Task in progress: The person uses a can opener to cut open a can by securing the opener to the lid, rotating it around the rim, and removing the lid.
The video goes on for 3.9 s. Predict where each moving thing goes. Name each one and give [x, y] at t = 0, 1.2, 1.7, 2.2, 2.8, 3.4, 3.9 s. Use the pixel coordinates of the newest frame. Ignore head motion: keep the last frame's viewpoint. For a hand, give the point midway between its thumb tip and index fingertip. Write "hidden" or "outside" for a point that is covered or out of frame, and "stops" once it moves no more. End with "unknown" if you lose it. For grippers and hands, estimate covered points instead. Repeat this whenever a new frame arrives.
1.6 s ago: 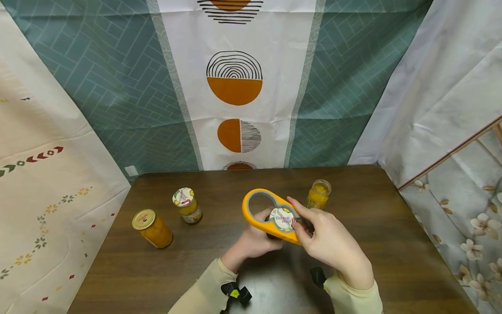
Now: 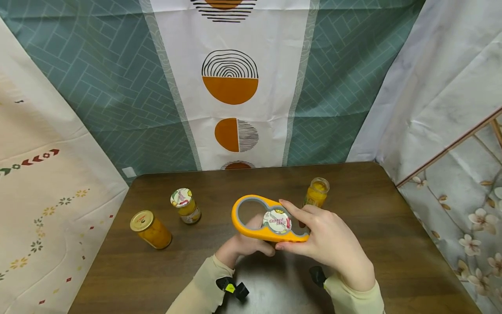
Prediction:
orange and gray jar opener: [270, 220] [280, 215] [281, 213] [289, 206] [295, 201] [302, 196] [305, 195]
glass jar of dark orange fruit with red label: [272, 237] [276, 238] [277, 236] [277, 233] [277, 228] [277, 211] [281, 201]
white printed jar lid: [278, 222] [287, 218] [288, 216] [296, 209] [302, 204] [309, 201] [311, 200]
left hand: [279, 243] [284, 244] [284, 239] [282, 239] [283, 234] [283, 213] [287, 202]
right hand: [276, 226] [288, 222] [289, 220] [296, 214] [302, 209] [310, 205] [313, 204]

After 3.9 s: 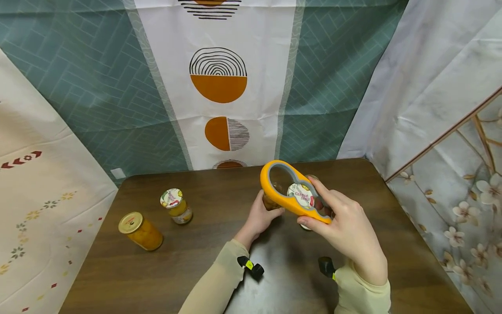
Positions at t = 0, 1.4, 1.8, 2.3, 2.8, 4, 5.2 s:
orange and gray jar opener: [294, 193] [295, 192] [293, 193] [288, 194] [281, 198] [274, 206] [271, 212]
glass jar of dark orange fruit with red label: [272, 199] [273, 192] stops
white printed jar lid: [300, 197] [301, 196] [299, 197] [295, 198] [287, 202] [281, 209] [278, 215]
left hand: [278, 200] [275, 195] [274, 194] [263, 187] [258, 185] [274, 200] [278, 205]
right hand: [302, 201] [303, 199] [302, 200] [296, 202] [288, 205] [282, 214] [279, 219]

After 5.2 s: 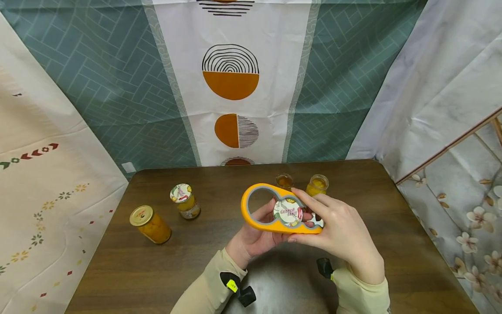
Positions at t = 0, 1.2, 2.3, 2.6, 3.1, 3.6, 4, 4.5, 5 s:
orange and gray jar opener: [281, 210] [280, 212] [280, 211] [281, 208] [295, 190] [299, 188] [297, 189] stops
white printed jar lid: [288, 213] [286, 215] [287, 214] [287, 211] [282, 202] [283, 212] [287, 220] stops
left hand: [288, 204] [284, 205] [282, 205] [283, 203] [281, 199] [288, 212] [290, 220] [288, 222] [288, 225]
right hand: [289, 217] [286, 219] [287, 218] [289, 215] [305, 198] stops

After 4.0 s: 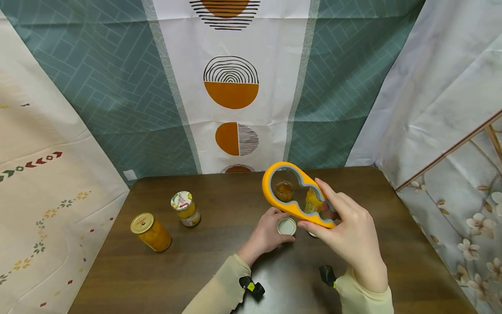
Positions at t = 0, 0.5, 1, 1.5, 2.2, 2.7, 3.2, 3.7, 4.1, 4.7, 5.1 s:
orange and gray jar opener: [296, 195] [296, 195] [295, 197] [294, 197] [294, 198] [293, 198] [292, 200] [290, 200] [290, 199] [287, 202] [279, 207]
glass jar of yellow fruit: [188, 214] [188, 214] [188, 214] [188, 214] [188, 214] [188, 214] [188, 214] [186, 208] [187, 207] [192, 206] [221, 208]
white printed jar lid: [181, 201] [181, 201] [181, 201] [181, 201] [181, 201] [181, 201] [181, 201] [183, 198] [184, 197] [189, 196] [220, 197]
left hand: [290, 228] [289, 229] [289, 233] [288, 235] [268, 199] [196, 188] [180, 189] [187, 198] [188, 198] [195, 197] [226, 201]
right hand: [308, 203] [307, 203] [306, 204] [304, 205] [303, 206] [303, 205] [301, 205] [300, 206] [297, 207] [295, 210] [287, 214]

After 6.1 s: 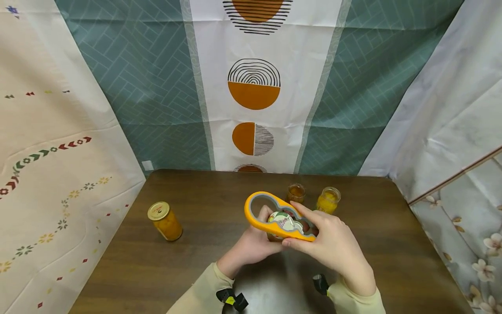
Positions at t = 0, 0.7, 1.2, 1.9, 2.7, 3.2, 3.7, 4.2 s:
orange and gray jar opener: [279, 218] [276, 220] [274, 217] [273, 215] [272, 217] [272, 222] [271, 231] [270, 242]
glass jar of yellow fruit: [277, 235] [276, 236] [275, 235] [274, 233] [273, 234] [272, 243] [271, 251] [269, 261]
white printed jar lid: [281, 222] [282, 222] [280, 220] [278, 217] [278, 217] [278, 222] [278, 231] [277, 240]
left hand: [283, 232] [282, 232] [280, 229] [280, 227] [282, 225] [283, 230] [285, 245] [283, 255]
right hand: [285, 222] [287, 217] [286, 212] [288, 211] [288, 212] [287, 215] [286, 223] [283, 229]

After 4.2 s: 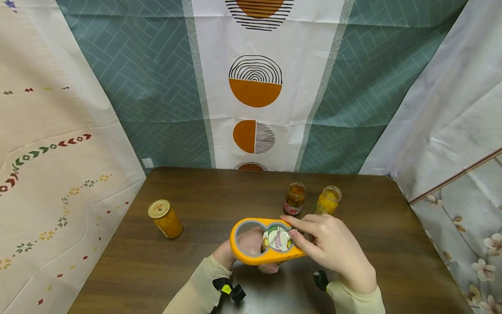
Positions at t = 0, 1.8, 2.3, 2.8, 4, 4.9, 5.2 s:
orange and gray jar opener: [271, 241] [271, 241] [282, 219] [294, 203] [309, 195] stops
glass jar of yellow fruit: [269, 259] [268, 259] [267, 241] [265, 234] [258, 210] [263, 196] [263, 196]
white printed jar lid: [278, 239] [278, 239] [289, 221] [301, 206] [314, 198] stops
left hand: [284, 253] [278, 262] [277, 241] [274, 234] [264, 207] [268, 192] [267, 192]
right hand: [284, 228] [281, 244] [292, 226] [304, 212] [316, 205] stops

